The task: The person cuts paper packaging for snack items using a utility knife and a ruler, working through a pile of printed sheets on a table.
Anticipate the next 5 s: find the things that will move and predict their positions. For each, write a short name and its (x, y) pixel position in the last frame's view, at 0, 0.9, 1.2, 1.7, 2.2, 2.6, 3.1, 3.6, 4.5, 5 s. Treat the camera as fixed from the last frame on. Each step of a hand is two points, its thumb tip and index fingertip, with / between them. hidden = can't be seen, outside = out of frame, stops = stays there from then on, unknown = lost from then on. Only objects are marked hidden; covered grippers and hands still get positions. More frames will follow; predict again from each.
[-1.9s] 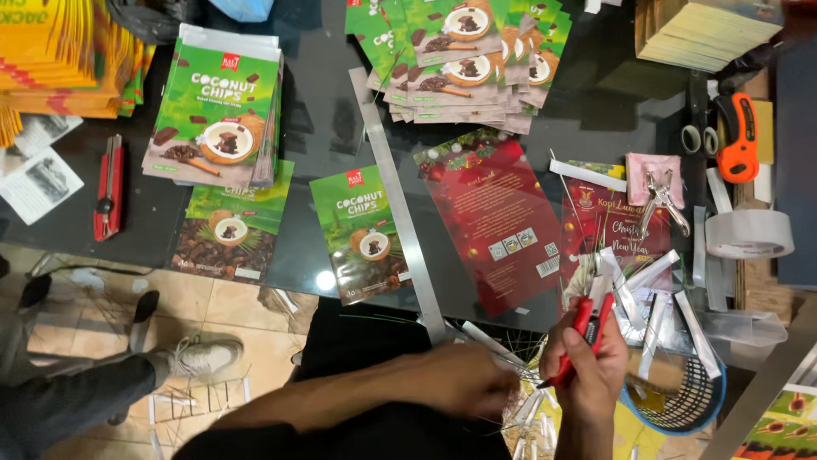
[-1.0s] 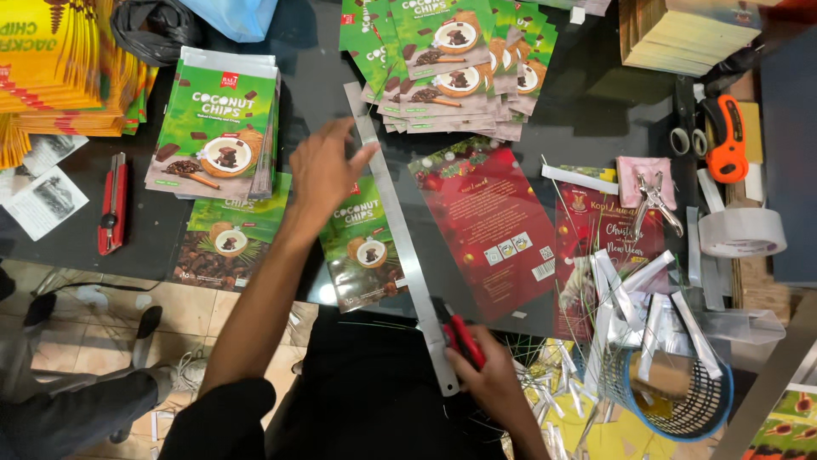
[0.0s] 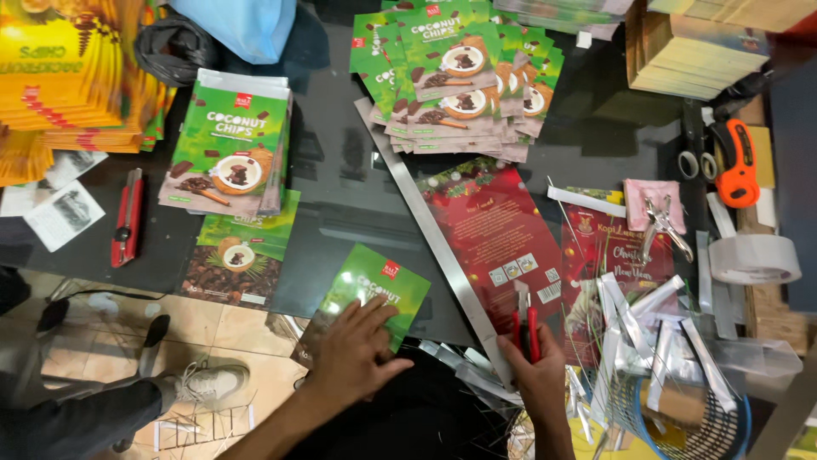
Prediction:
red utility knife: (527, 326) (519, 326) (523, 325) (490, 338) (466, 341) (469, 342) (467, 343) (468, 343) (419, 230) (449, 345)
long steel ruler: (438, 247) (436, 248) (433, 246) (415, 261) (406, 247) (405, 246) stops
green coconut chips pouch: (363, 310) (455, 72) stops
green coconut chips pouch: (226, 143) (223, 141) (236, 156) (346, 251) (355, 246) (354, 252) (355, 251) (354, 250) (354, 251) (352, 261)
left hand: (412, 366)/(385, 357) (310, 166)/(271, 119) (245, 193)/(252, 183) (368, 265)/(370, 232) (413, 261)/(401, 202) (413, 261)/(397, 203) (412, 261)/(398, 204) (418, 284)/(398, 204) (421, 291)/(400, 209) (417, 291)/(404, 213)
right hand: (499, 342)/(509, 327) (494, 342)/(503, 330) (496, 340)/(506, 322) (465, 359)/(475, 336) (445, 354)/(453, 336) (447, 355)/(456, 335) (445, 355)/(452, 339) (447, 356)/(454, 340) (414, 243)/(411, 207) (448, 360)/(444, 311)

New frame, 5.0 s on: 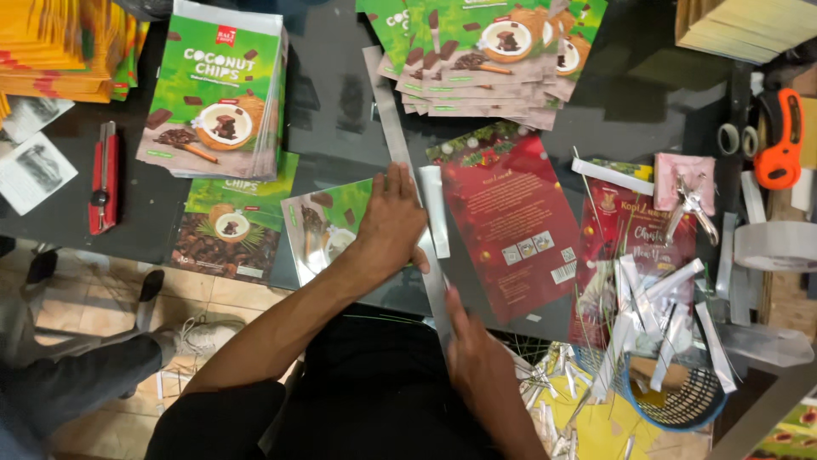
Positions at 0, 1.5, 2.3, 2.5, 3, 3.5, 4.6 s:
red utility knife: (456, 326) (473, 322) (474, 324) (475, 325) (471, 279) (416, 193) (504, 313)
long steel ruler: (414, 216) (413, 226) (410, 224) (410, 223) (410, 223) (415, 226) (432, 229)
green coconut chips pouch: (354, 231) (365, 231) (365, 230) (365, 230) (362, 228) (368, 229) (336, 218)
left hand: (423, 266)/(411, 183) (414, 228)/(400, 167) (416, 235)/(403, 166) (416, 237)/(401, 167) (421, 255)/(398, 162) (418, 250)/(406, 168) (342, 269)/(393, 232)
right hand: (454, 340)/(451, 291) (453, 336)/(463, 316) (454, 338)/(462, 322) (454, 338)/(463, 324) (460, 294)/(470, 268) (416, 209)/(408, 166) (482, 337)/(497, 308)

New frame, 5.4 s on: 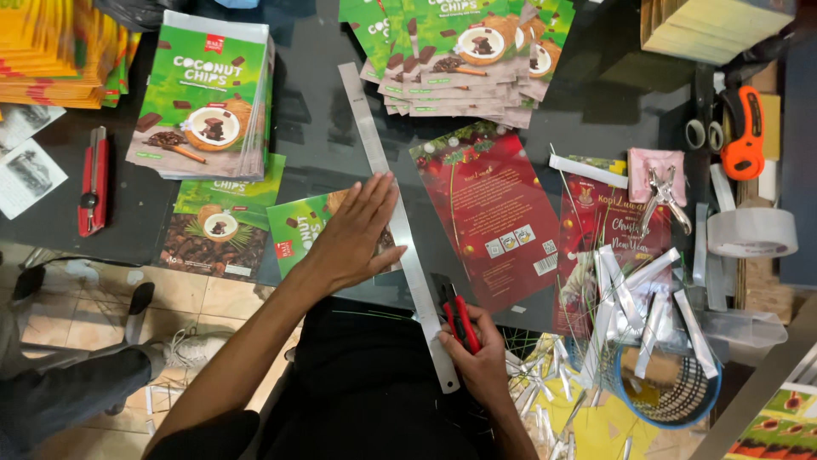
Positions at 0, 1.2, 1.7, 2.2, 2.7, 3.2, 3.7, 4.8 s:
red utility knife: (458, 318) (459, 315) (423, 207) (409, 214) (532, 350) (461, 329) (518, 290) (466, 321)
long steel ruler: (398, 227) (398, 223) (400, 226) (400, 225) (401, 226) (402, 231) (441, 230) (407, 235)
green coconut chips pouch: (337, 233) (335, 232) (337, 232) (338, 232) (338, 239) (336, 243) (362, 295) (362, 230)
left hand: (407, 248)/(399, 187) (414, 269)/(396, 180) (417, 277)/(397, 185) (406, 268)/(396, 187) (422, 275)/(408, 188) (365, 222)/(382, 195) (350, 292)/(356, 289) (412, 247)/(395, 174)
right hand: (443, 335)/(454, 310) (445, 327)/(455, 299) (417, 230)/(422, 183) (394, 254)/(415, 204) (516, 366)/(527, 349) (450, 343)/(453, 320) (490, 317)/(504, 303) (444, 333)/(456, 309)

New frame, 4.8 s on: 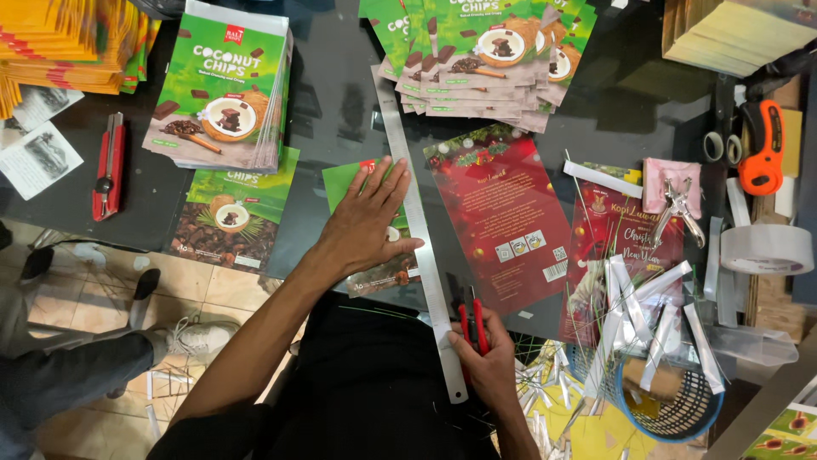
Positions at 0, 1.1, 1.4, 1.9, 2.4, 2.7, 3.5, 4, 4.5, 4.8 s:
red utility knife: (474, 323) (473, 324) (469, 321) (433, 180) (454, 296) (465, 357) (513, 297) stops
long steel ruler: (419, 234) (419, 230) (418, 230) (420, 231) (420, 230) (420, 230) (447, 231) (457, 249) (446, 226) (448, 229)
green coconut chips pouch: (374, 227) (373, 226) (373, 225) (373, 226) (373, 226) (372, 227) (386, 275) (524, 120) (471, 15) (471, 15)
left hand: (423, 246)/(410, 172) (424, 259)/(411, 171) (425, 258)/(411, 171) (429, 256)/(410, 175) (426, 256)/(411, 175) (428, 253)/(412, 169) (432, 320)/(419, 283) (431, 125)/(428, 69) (307, 176)/(268, 105) (250, 186)/(252, 149)
right hand: (451, 335)/(463, 310) (451, 335)/(463, 313) (454, 333)/(463, 307) (431, 203)/(432, 161) (436, 264)/(431, 212) (467, 380)/(467, 334) (495, 319)/(501, 302) (498, 313)/(505, 301) stops

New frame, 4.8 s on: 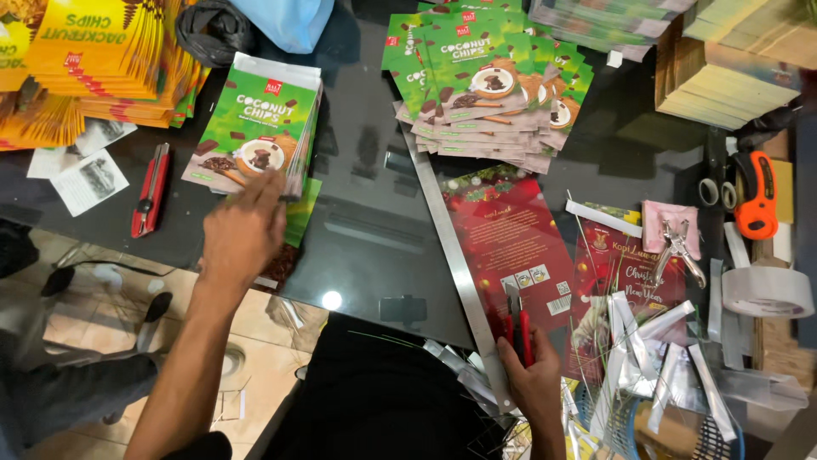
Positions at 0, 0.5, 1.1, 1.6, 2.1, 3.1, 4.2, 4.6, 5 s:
red utility knife: (518, 326) (516, 327) (519, 332) (512, 337) (486, 354) (481, 352) (500, 351) (481, 357) (476, 354)
long steel ruler: (456, 259) (455, 256) (456, 258) (449, 259) (438, 267) (433, 263) (445, 277) (433, 270) (434, 265)
green coconut chips pouch: (251, 125) (253, 137) (381, 272) (369, 284) (387, 264) (388, 262) (379, 270) (377, 277) (388, 269)
left hand: (276, 212)/(282, 178) (269, 173)/(264, 182) (345, 324)/(348, 332) (397, 303)/(402, 265) (432, 278)/(434, 231) (444, 295)/(434, 226) (355, 297)/(358, 298) (420, 303)/(429, 248) (441, 301)/(436, 237)
right hand: (502, 339)/(507, 327) (500, 341)/(506, 333) (495, 349)/(506, 330) (487, 356)/(500, 331) (464, 364)/(477, 341) (459, 361)/(472, 340) (477, 366)/(489, 340) (461, 367)/(472, 346) (458, 362)/(468, 342)

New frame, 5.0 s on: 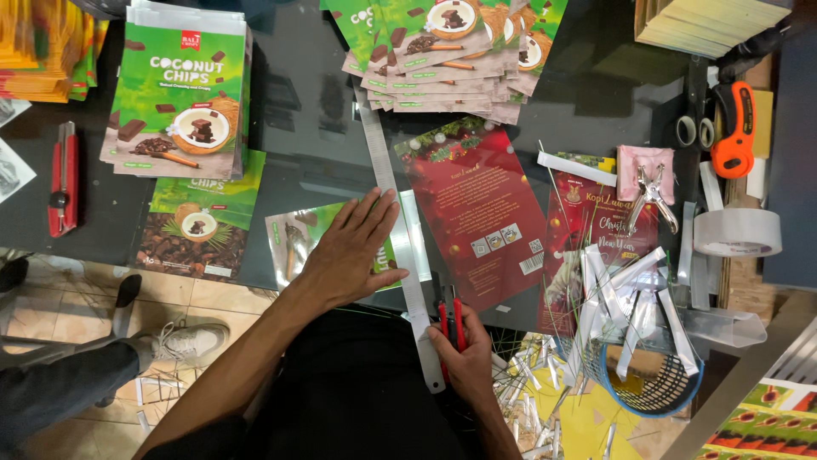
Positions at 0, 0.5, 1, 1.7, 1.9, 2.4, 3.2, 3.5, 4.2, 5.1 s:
red utility knife: (451, 319) (450, 318) (449, 316) (411, 210) (425, 230) (466, 293) (465, 282) (464, 278) (431, 241) (441, 318)
green coconut chips pouch: (347, 247) (348, 242) (347, 241) (345, 246) (344, 245) (347, 245) (342, 247) (342, 249) (339, 252) (320, 246)
left hand: (409, 273)/(398, 205) (411, 280)/(400, 201) (411, 278)/(400, 200) (405, 277)/(402, 203) (407, 281)/(401, 202) (408, 278)/(397, 197) (409, 282)/(397, 199) (412, 283)/(398, 202) (409, 283)/(399, 208) (340, 270)/(354, 230)
right hand: (432, 330)/(442, 307) (429, 330)/(443, 306) (429, 328)/(443, 303) (389, 257)/(413, 193) (418, 268)/(411, 223) (464, 313)/(466, 259) (432, 335)/(427, 286) (453, 299)/(468, 258) (412, 264)/(439, 248) (419, 332)/(426, 310)

